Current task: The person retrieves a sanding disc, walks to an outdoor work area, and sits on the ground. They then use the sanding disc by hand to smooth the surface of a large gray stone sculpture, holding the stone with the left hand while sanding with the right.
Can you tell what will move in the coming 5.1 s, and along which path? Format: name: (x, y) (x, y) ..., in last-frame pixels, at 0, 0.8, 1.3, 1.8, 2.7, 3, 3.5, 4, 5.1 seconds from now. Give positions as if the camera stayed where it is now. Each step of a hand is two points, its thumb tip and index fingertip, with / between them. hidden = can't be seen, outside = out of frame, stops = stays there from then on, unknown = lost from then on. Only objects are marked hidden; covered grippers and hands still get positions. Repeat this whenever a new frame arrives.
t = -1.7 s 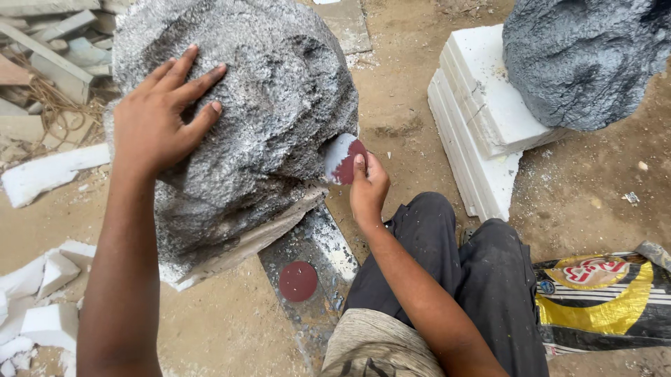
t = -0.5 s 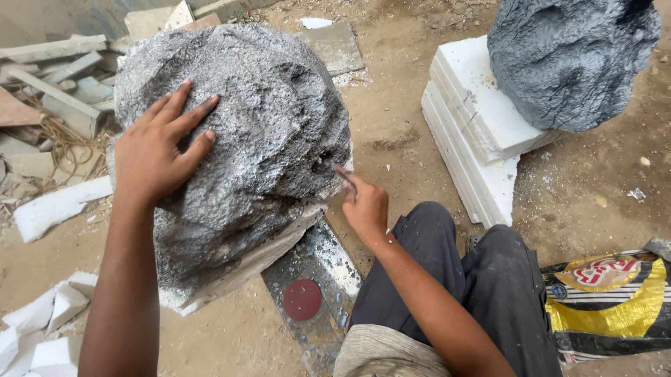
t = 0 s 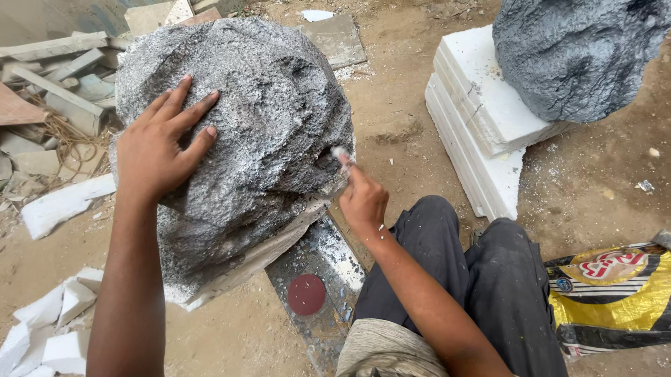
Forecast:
worn maroon and white sanding disc: (341, 155) (343, 132) (342, 119) (341, 133) (361, 146) (380, 153) (380, 162) (359, 185) (347, 161)
right hand: (355, 179)/(346, 166) (362, 142)/(342, 132) (360, 133)/(342, 123) (360, 153)/(350, 143) (365, 151)/(363, 135) (376, 158)/(369, 143) (379, 162)/(380, 151) (367, 182)/(365, 173) (345, 165)/(339, 161)

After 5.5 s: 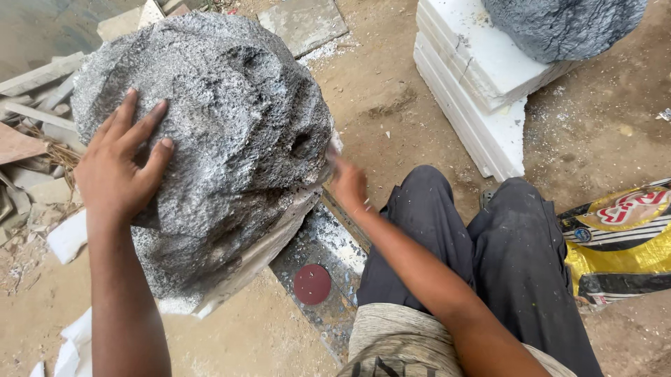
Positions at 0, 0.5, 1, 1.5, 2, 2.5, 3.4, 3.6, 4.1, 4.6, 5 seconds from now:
worn maroon and white sanding disc: (332, 156) (332, 155) (365, 153) (355, 159) (331, 164) (340, 153) (358, 170) (355, 149) (346, 159) (352, 142) (353, 149)
large speckled gray stone sculpture: (204, 152) (206, 150) (205, 150) (206, 152) (207, 153) (208, 155) (208, 158) (210, 155) (211, 153) (217, 148) (218, 145)
left hand: (169, 141)/(162, 106) (173, 138)/(167, 102) (179, 129)/(172, 93) (184, 129)/(178, 93) (186, 129)/(180, 94) (187, 130)/(181, 94) (187, 134)/(179, 99) (188, 131)/(181, 96) (188, 136)/(182, 100) (182, 140)/(174, 107) (183, 142)/(173, 111)
right hand: (344, 169)/(334, 155) (337, 176)/(329, 160) (366, 171)/(361, 141) (363, 177)/(353, 154) (343, 178)/(325, 165) (350, 167)/(341, 157) (367, 175)/(355, 160) (368, 170)/(354, 144) (345, 163)/(346, 148) (356, 154)/(350, 136) (369, 158)/(354, 144)

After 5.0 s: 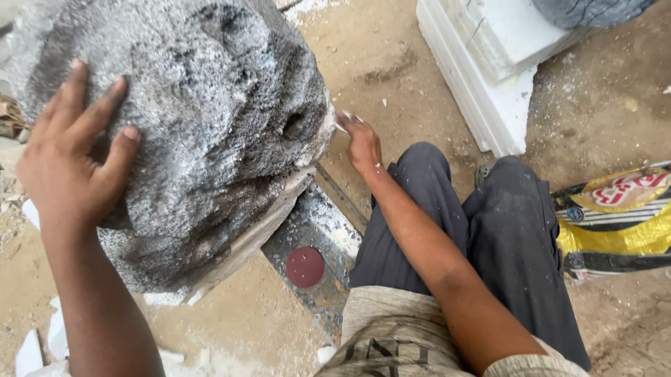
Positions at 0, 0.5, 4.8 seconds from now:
worn maroon and white sanding disc: (340, 123) (337, 121) (347, 104)

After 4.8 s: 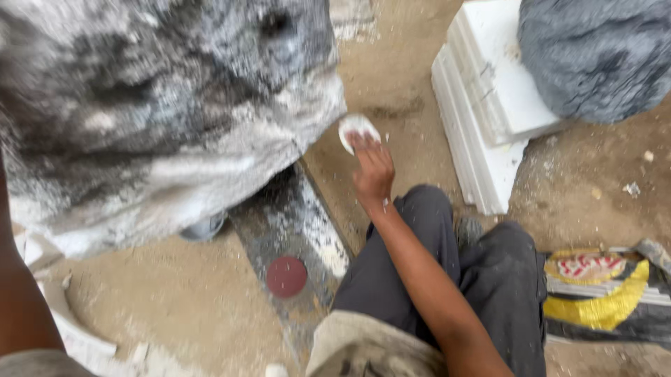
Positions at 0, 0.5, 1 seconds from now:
worn maroon and white sanding disc: (358, 134) (354, 166) (324, 230)
large speckled gray stone sculpture: hidden (169, 94) (193, 137)
right hand: (361, 162)/(345, 136) (361, 183)/(352, 166) (329, 221)/(324, 215)

